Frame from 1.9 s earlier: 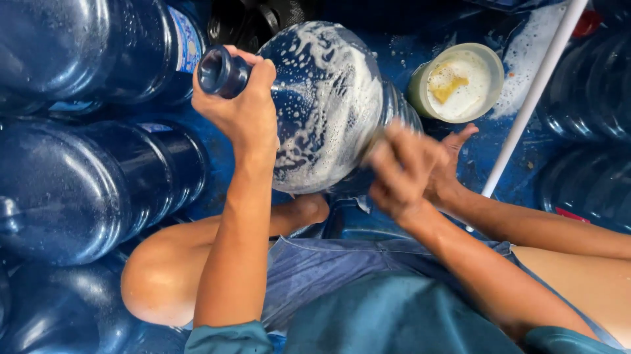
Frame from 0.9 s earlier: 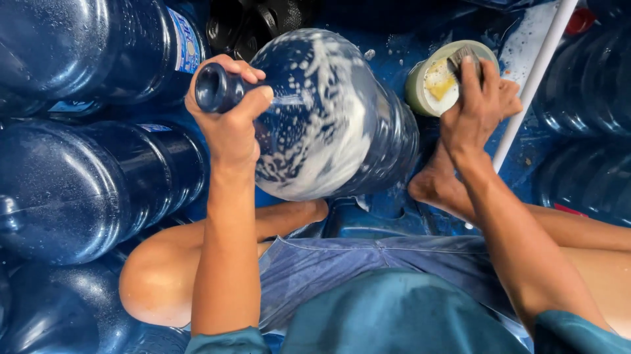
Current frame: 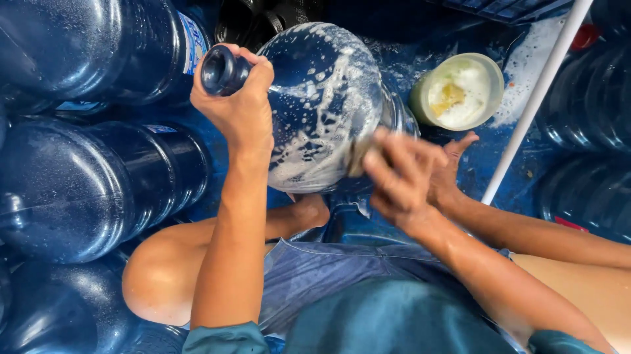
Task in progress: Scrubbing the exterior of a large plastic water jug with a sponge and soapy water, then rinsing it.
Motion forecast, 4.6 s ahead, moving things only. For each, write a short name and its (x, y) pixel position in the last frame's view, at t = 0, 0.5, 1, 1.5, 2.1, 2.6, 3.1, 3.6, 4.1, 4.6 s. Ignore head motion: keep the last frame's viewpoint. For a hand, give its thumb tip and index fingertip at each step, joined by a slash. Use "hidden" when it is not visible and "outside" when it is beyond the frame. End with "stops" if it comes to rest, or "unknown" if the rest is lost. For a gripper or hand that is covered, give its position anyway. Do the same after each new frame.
large blue plastic water jug: (320, 108) (322, 108) (327, 106) (321, 106) (324, 108) (325, 126) (322, 119) (318, 122) (326, 123) (343, 136)
brown scouring sponge pad: (361, 155) (360, 96) (317, 170) (367, 152) (322, 173) (358, 117) (372, 125) (378, 129) (342, 130) (343, 56)
left hand: (263, 62)/(243, 51) (269, 63)/(250, 53) (274, 59)/(264, 57) (254, 61)/(236, 53) (263, 67)/(246, 56) (297, 94)/(282, 77) (281, 81)/(263, 63) (278, 84)/(260, 64) (320, 87)/(300, 74) (358, 108)/(336, 94)
right hand: (360, 174)/(352, 157) (372, 139)/(360, 108) (335, 152)/(317, 144) (345, 173)/(346, 166) (357, 164)/(346, 152) (366, 159)/(345, 137) (386, 138)/(375, 115) (371, 155)/(369, 146) (395, 147)/(353, 117) (396, 81)/(344, 51)

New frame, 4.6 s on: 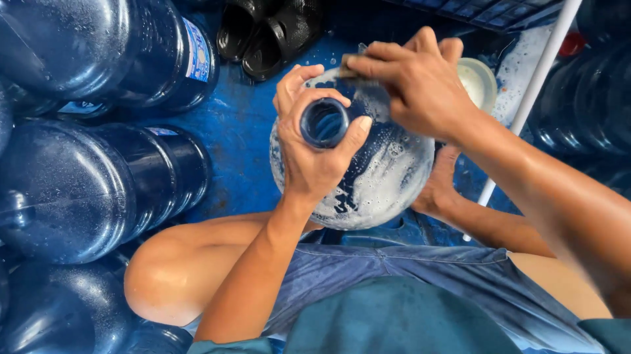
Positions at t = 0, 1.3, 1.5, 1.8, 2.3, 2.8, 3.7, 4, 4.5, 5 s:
large blue plastic water jug: (352, 149) (367, 142) (353, 140) (339, 138) (324, 140) (320, 140) (328, 152) (328, 155) (323, 148) (334, 158)
brown scouring sponge pad: (350, 69) (328, 181) (335, 196) (368, 196) (392, 115) (359, 178) (396, 114) (397, 114) (345, 102) (290, 93)
left hand: (367, 122)/(345, 108) (366, 106)/(326, 94) (340, 107)/(310, 99) (307, 96)/(292, 78) (274, 99)/(253, 84) (263, 117)/(240, 95) (273, 154)/(262, 132) (278, 153)/(269, 133) (275, 154)/(271, 130) (298, 172)/(299, 148)
right hand: (403, 94)/(351, 64) (339, 201)/(327, 173) (356, 210)/(330, 188) (391, 189)/(371, 173) (389, 166)/(382, 129) (386, 178)/(351, 168) (409, 149)/(392, 124) (404, 141)/(391, 121) (376, 134)/(332, 98) (324, 81)/(286, 82)

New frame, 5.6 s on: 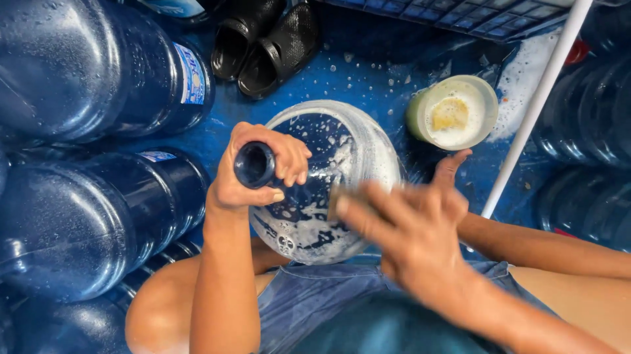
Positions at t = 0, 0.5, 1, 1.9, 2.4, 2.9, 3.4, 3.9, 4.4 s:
large blue plastic water jug: (323, 182) (332, 192) (344, 194) (337, 170) (343, 160) (346, 161) (340, 162) (327, 148) (318, 138)
brown scouring sponge pad: (341, 203) (326, 127) (312, 109) (346, 180) (335, 226) (334, 201) (386, 117) (450, 99) (364, 133)
left hand: (281, 196)/(279, 174) (298, 206)/(299, 183) (311, 210)/(313, 187) (315, 144)/(302, 134) (297, 131)/(279, 123) (303, 130)/(282, 134) (294, 146)/(269, 135) (247, 126)/(214, 119) (220, 121)/(197, 122)
right hand: (381, 231)/(339, 195) (366, 164)/(306, 152) (359, 105)/(305, 95) (386, 200)/(348, 170) (355, 223)/(325, 206) (353, 216)/(325, 194) (410, 159)/(379, 127) (450, 113)/(446, 96) (360, 159)/(369, 127)

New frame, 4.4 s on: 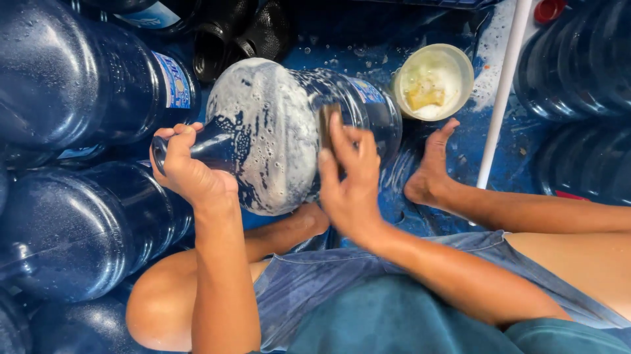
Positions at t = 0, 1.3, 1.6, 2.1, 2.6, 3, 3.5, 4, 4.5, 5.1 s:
large blue plastic water jug: (291, 136) (286, 146) (293, 154) (292, 161) (292, 171) (296, 174) (297, 170) (302, 164) (295, 147) (292, 139)
brown scouring sponge pad: (329, 124) (331, 148) (342, 124) (329, 136) (323, 112) (312, 103) (345, 120) (343, 101) (353, 103) (314, 89)
left hand: (194, 131)/(173, 134) (187, 145)/(166, 135) (196, 151)/(173, 137) (201, 161)/(180, 143) (207, 168)/(189, 150) (216, 175)/(197, 158) (211, 166)/(191, 148) (221, 159)/(201, 141) (205, 132)/(183, 125) (189, 132)/(179, 129)
right hand: (330, 150)/(332, 118) (334, 153)/(329, 122) (346, 143)/(336, 114) (339, 153)/(327, 121) (342, 137)/(330, 111) (331, 116)/(317, 97) (355, 134)/(352, 116) (356, 113)/(353, 105) (360, 123)/(359, 107) (318, 118)/(319, 108)

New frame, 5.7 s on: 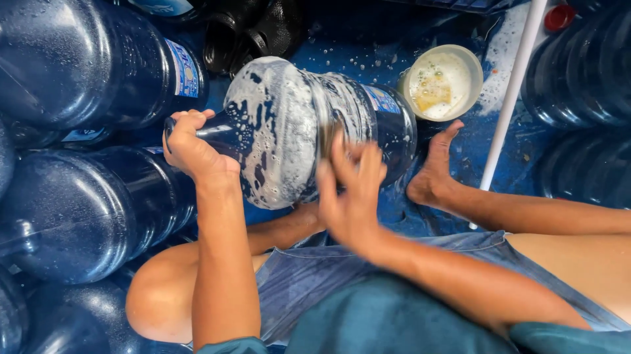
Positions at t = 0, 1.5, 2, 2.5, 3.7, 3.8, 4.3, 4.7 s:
brown scouring sponge pad: (330, 141) (341, 144) (339, 149) (352, 105) (443, 58) (437, 75) (330, 109) (333, 118)
left hand: (210, 121)/(189, 120) (225, 105)/(186, 97) (225, 115)/(194, 111) (220, 116)/(187, 111) (220, 141)/(190, 123) (231, 137)/(199, 113) (204, 107)/(175, 110) (216, 117)/(187, 115)
right hand: (335, 112)/(332, 89) (339, 152)/(345, 117) (342, 151)/(345, 115) (357, 138)/(344, 116) (442, 82)/(429, 60) (441, 89)/(438, 72) (329, 141)/(328, 110) (348, 135)/(337, 108)

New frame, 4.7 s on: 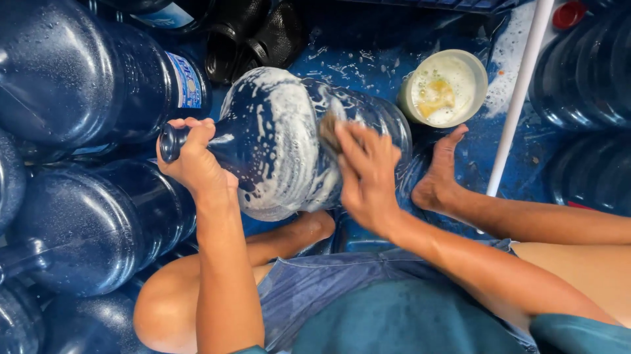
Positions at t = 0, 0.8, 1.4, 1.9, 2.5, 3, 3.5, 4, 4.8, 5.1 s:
brown scouring sponge pad: (330, 130) (336, 141) (340, 126) (347, 133) (310, 191) (345, 123) (333, 97) (326, 91) (353, 146) (343, 138)
left hand: (216, 129)/(187, 127) (222, 128)/(195, 121) (236, 148)/(198, 143) (222, 118)/(187, 117) (206, 114)/(178, 113) (233, 140)/(191, 130) (225, 115)/(195, 116) (223, 127)/(196, 123) stops
right hand: (346, 145)/(333, 120) (327, 164)/(331, 130) (347, 142)/(340, 109) (361, 152)/(342, 132) (337, 203)/(316, 176) (354, 174)/(333, 137) (353, 123)/(339, 92) (341, 108)/(338, 83) (364, 161)/(342, 137) (361, 157)/(336, 128)

